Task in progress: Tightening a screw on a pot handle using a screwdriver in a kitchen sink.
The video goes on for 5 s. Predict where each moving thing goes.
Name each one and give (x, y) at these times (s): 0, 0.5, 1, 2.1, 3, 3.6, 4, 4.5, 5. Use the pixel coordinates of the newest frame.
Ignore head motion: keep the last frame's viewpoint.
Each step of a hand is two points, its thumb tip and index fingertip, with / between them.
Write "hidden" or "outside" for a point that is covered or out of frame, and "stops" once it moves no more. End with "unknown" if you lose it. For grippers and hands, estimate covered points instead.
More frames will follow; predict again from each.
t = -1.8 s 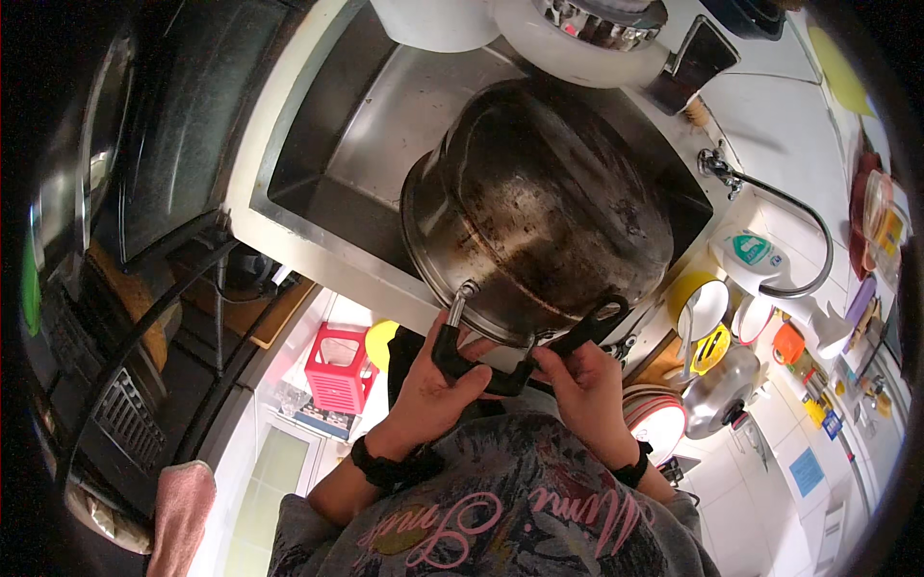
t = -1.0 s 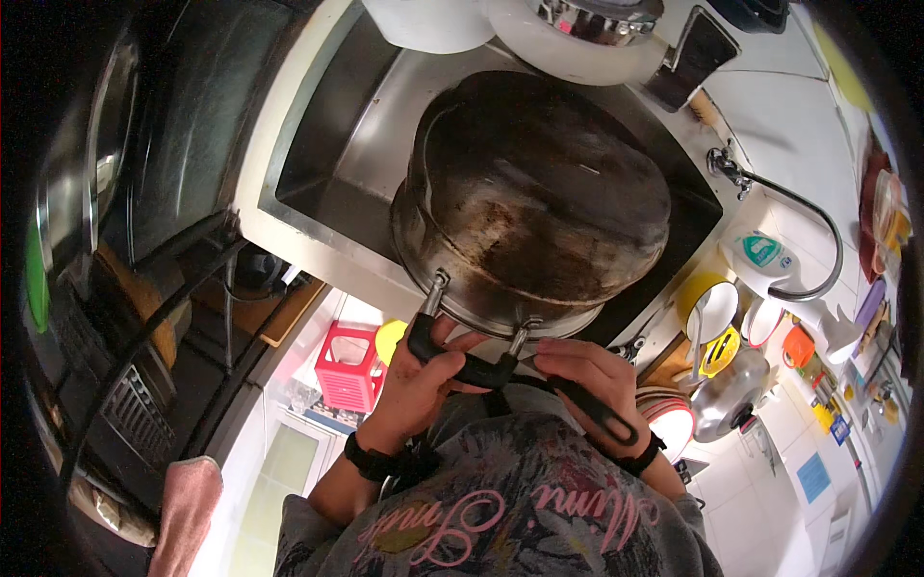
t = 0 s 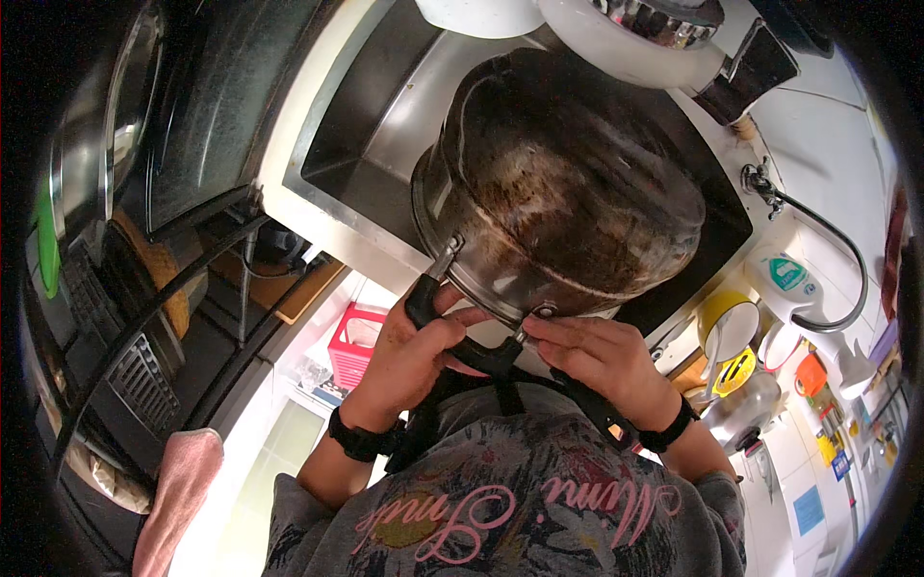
black-handled flat metal tool: (592, 405) (589, 402) (593, 402) (587, 396) (574, 395) (611, 324) (607, 320) (606, 300) (594, 303)
right hand: (559, 367)/(548, 351) (556, 365)/(546, 348) (558, 364)/(546, 347) (559, 364)/(538, 349) (562, 363)/(540, 345) (554, 337)/(551, 329) (534, 339)/(533, 354) (543, 330)/(550, 348) (534, 339)/(552, 360)

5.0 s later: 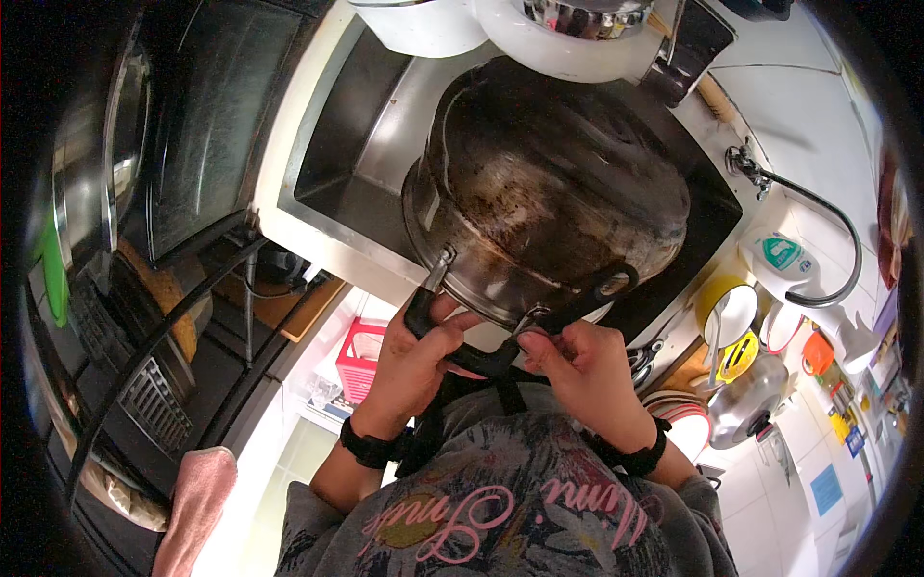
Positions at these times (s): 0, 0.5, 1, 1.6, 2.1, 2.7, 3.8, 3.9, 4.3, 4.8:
large scorched steel pot with black handles: (544, 192) (548, 195) (550, 194) (552, 195) (551, 195) (554, 198) (579, 208) (585, 207) (584, 226) (613, 326)
black-handled flat metal tool: (585, 300) (583, 302) (593, 331) (511, 370) (501, 363) (502, 370) (615, 368) (649, 363) (719, 406) (741, 385)
left hand: (455, 334)/(459, 281) (467, 340)/(468, 279) (481, 343)/(470, 279) (480, 345)/(460, 282) (478, 349)/(465, 286) (484, 348)/(470, 285) (522, 343)/(492, 269) (528, 340)/(498, 264) (520, 312)/(493, 239) (451, 391)/(462, 375)
right hand: (527, 340)/(548, 359) (532, 338)/(562, 359) (537, 336)/(539, 311) (489, 338)/(480, 303) (488, 342)/(481, 303) (487, 347)/(481, 304) (578, 329)/(567, 303) (621, 336)/(608, 310) (737, 394)/(705, 353) (756, 394)/(751, 348)

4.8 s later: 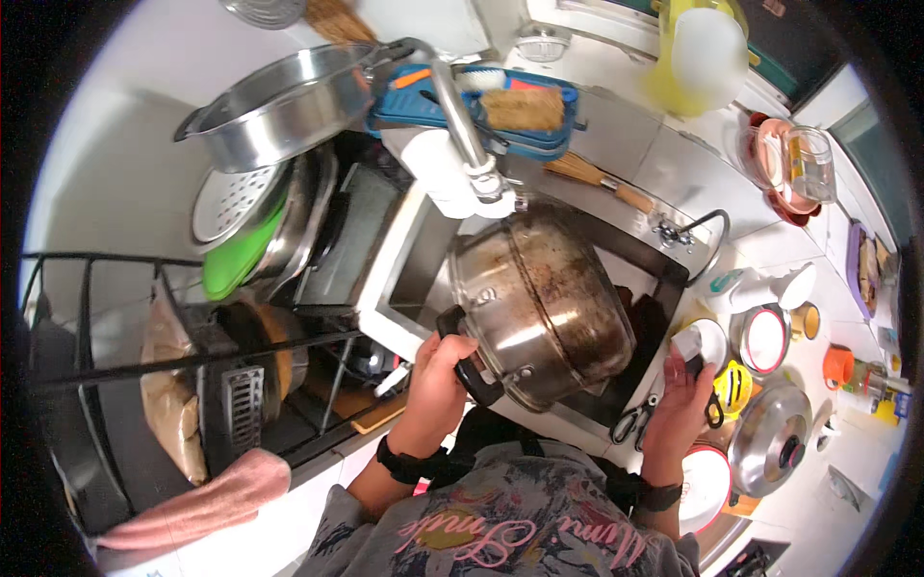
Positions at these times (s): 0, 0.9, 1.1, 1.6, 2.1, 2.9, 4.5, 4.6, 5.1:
large scorched steel pot with black handles: (540, 307) (455, 441) (420, 436) (618, 310) (635, 269) hidden (765, 62) (741, 52) (671, 18)
left hand: (466, 339)/(473, 337) (289, 455)/(339, 426) (275, 447)/(316, 423) (326, 459)/(394, 392) (390, 480)/(430, 392) (167, 319)/(101, 141) (95, 452)/(49, 232) (190, 426)/(117, 223) (418, 342)/(263, 189)
right hand: (712, 370)/(698, 343) (700, 396)/(680, 376) (706, 403)/(687, 383) (706, 418)/(690, 394) (734, 373)/(726, 349) (746, 439)/(749, 417) (641, 412)/(677, 378) (635, 404)/(680, 371) (613, 376)/(671, 334)

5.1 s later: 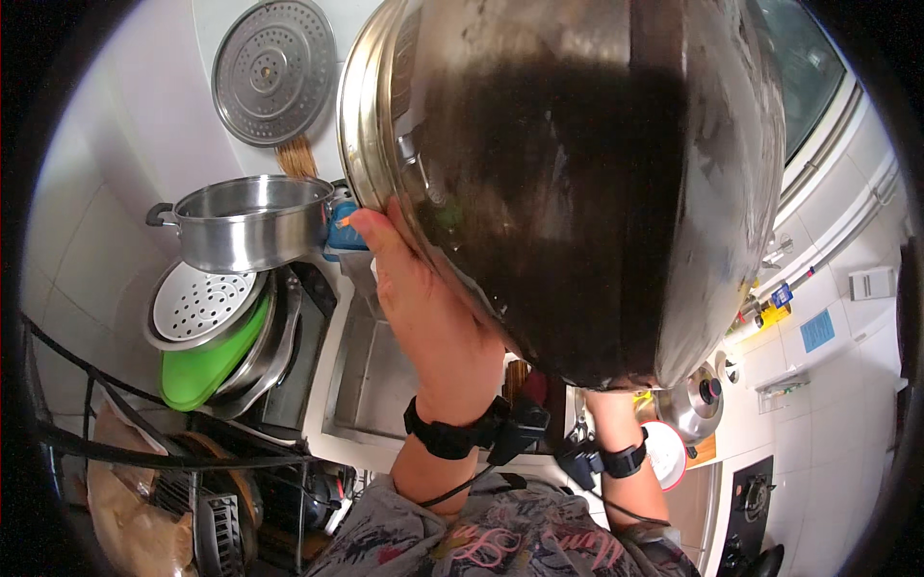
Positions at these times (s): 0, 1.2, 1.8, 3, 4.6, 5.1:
large scorched steel pot with black handles: (566, 182) hidden hidden (550, 162) (534, 129) (515, 143)
right hand: (564, 358)/(582, 321) (593, 337)/(591, 333) (609, 341)/(610, 334) (558, 343)/(577, 320) (536, 385)/(523, 328) (543, 377)/(514, 350)

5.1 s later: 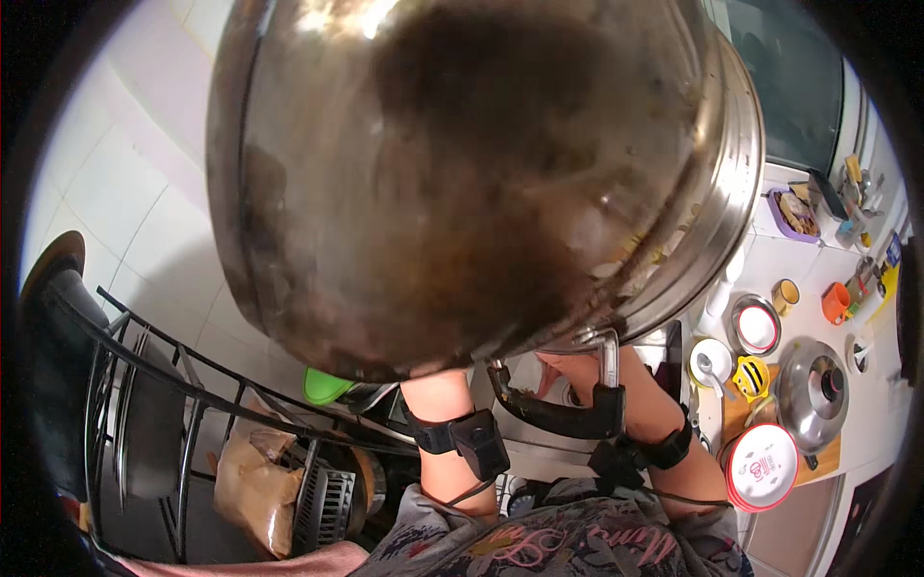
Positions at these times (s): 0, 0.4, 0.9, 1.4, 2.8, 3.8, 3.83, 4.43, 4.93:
large scorched steel pot with black handles: (485, 176) (510, 154) (538, 150) (622, 156) (547, 160) (514, 193) (518, 193) (529, 186) (573, 161)
black-handled flat metal tool: hidden (711, 346) (683, 316) hidden (674, 329) (673, 326) (668, 327) (653, 334) (738, 350)
left hand: (455, 282)/(463, 255) (437, 275)/(468, 245) (464, 249)/(473, 218) (535, 248)/(513, 224) (415, 263)/(458, 225) (412, 269)/(443, 225) (417, 267)/(443, 226) (444, 270)/(452, 242) (482, 234)/(509, 212)
right hand: (540, 356)/(526, 335) (683, 339)/(676, 330) (630, 324)/(649, 314) (610, 325)/(603, 319) (632, 327)/(633, 319) (630, 327)/(638, 325) (627, 326)/(635, 328) (622, 336)/(623, 336) (749, 340)/(723, 343)

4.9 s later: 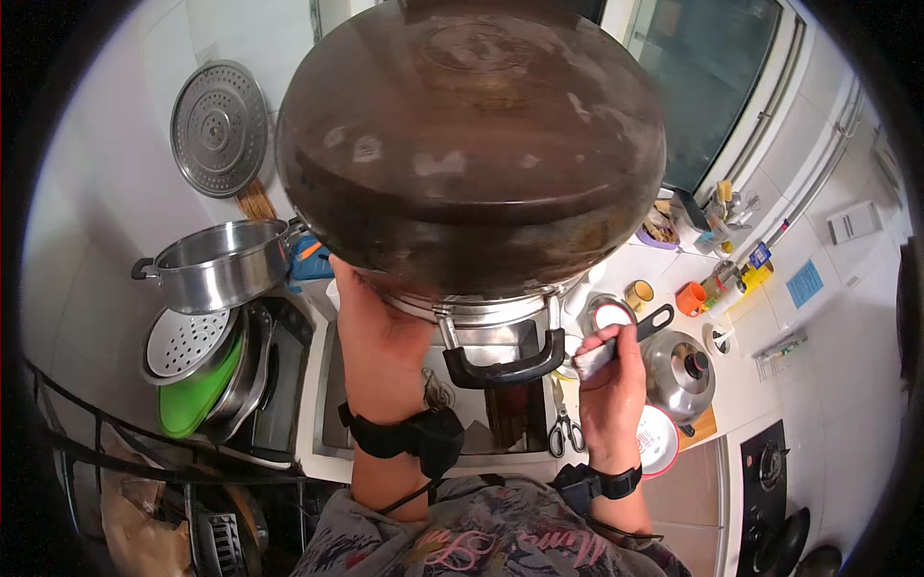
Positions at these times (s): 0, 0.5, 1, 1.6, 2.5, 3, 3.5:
large scorched steel pot with black handles: (471, 159) (456, 146) (450, 142) (389, 191) (446, 227) (430, 255) (445, 289)
black-handled flat metal tool: (624, 340) (633, 349) (616, 348) (578, 397) (621, 353) (653, 271) (672, 257)
left hand: (359, 229)/(389, 206) (380, 261)/(408, 232) (439, 319)/(437, 282) (499, 387)/(492, 356) (489, 394)/(486, 367) (455, 390)/(448, 362) (426, 345)/(439, 328)
right hand: (634, 331)/(608, 335) (614, 363)/(584, 334) (610, 376)/(564, 353) (592, 467)/(523, 444) (598, 372)/(569, 367) (633, 279)/(602, 273) (647, 240)/(624, 252)

